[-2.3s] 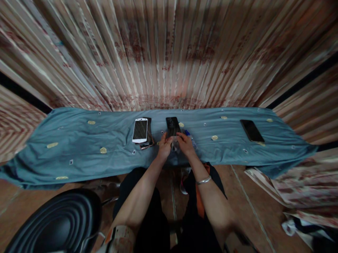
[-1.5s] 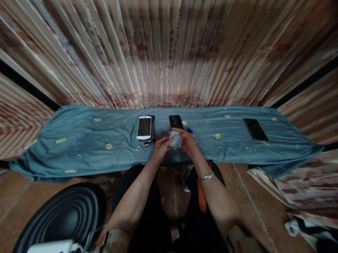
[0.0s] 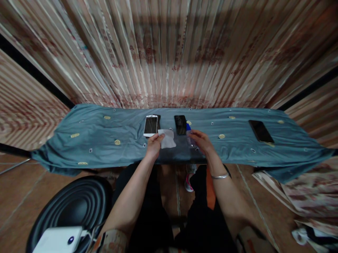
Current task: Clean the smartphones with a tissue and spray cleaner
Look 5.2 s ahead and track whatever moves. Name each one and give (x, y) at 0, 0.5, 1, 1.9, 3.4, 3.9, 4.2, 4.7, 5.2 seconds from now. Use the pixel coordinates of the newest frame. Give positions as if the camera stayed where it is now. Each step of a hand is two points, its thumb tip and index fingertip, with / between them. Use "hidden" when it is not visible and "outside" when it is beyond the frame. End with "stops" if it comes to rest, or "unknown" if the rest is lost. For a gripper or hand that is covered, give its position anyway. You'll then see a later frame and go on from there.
white tissue: (167, 138) (168, 138) (167, 138) (169, 140) (169, 140) (173, 139) stops
clear cleaner bottle with blue cap: (191, 136) (187, 141) (180, 147) (181, 148) (186, 143) (196, 139) stops
left hand: (167, 133)/(165, 135) (168, 133)/(167, 134) (167, 132)/(167, 133) (167, 136)/(170, 135) (167, 135)/(168, 134) (171, 134)/(172, 133) stops
right hand: (188, 135)/(188, 132) (185, 137)/(178, 131) (175, 144)/(171, 133) (175, 147)/(171, 137) (184, 139)/(184, 126) (194, 134)/(199, 124) (198, 132)/(203, 124) (198, 131)/(201, 126) (197, 133)/(200, 129)

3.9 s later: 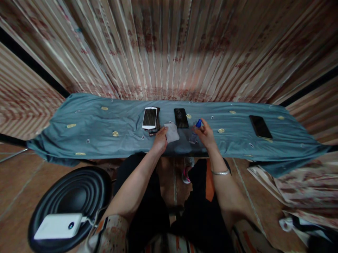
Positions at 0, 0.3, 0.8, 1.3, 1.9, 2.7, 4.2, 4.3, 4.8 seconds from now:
white tissue: (172, 132) (173, 132) (173, 133) (172, 133) (177, 133) (173, 131) (163, 129) (165, 128) (172, 124)
white smartphone: (150, 117) (150, 117) (150, 117) (150, 117) (150, 117) (150, 117) (150, 117) (149, 117) (160, 121)
left hand: (170, 127)/(171, 126) (171, 126)/(172, 126) (171, 127)/(172, 126) (169, 127)/(171, 126) (174, 127)/(175, 127) (169, 125)/(168, 124) (154, 126)/(141, 114) (154, 127)/(141, 114) (162, 133)/(151, 117)
right hand: (193, 128)/(199, 118) (197, 126)/(203, 118) (197, 125)/(201, 120) (196, 126)/(199, 123) (187, 125)/(182, 126) (176, 128)/(176, 127) (166, 125)/(166, 124) (168, 124)/(167, 123) (175, 120)/(174, 119)

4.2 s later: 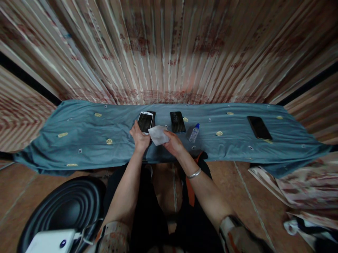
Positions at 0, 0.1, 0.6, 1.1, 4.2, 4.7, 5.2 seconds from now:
white tissue: (158, 135) (161, 134) (168, 129) (173, 131) (156, 128) (161, 130) (158, 128)
white smartphone: (145, 123) (144, 123) (155, 127) (164, 129) (158, 141) stops
left hand: (149, 131)/(136, 120) (150, 132)/(135, 120) (158, 139)/(146, 123) (167, 143)/(156, 126) (155, 133)/(156, 127) unknown
right hand: (161, 131)/(161, 130) (164, 129)/(163, 128) (171, 125)/(170, 124) (169, 126)/(171, 125) (160, 139)/(153, 130) (164, 137)/(159, 124) (163, 138)/(156, 125)

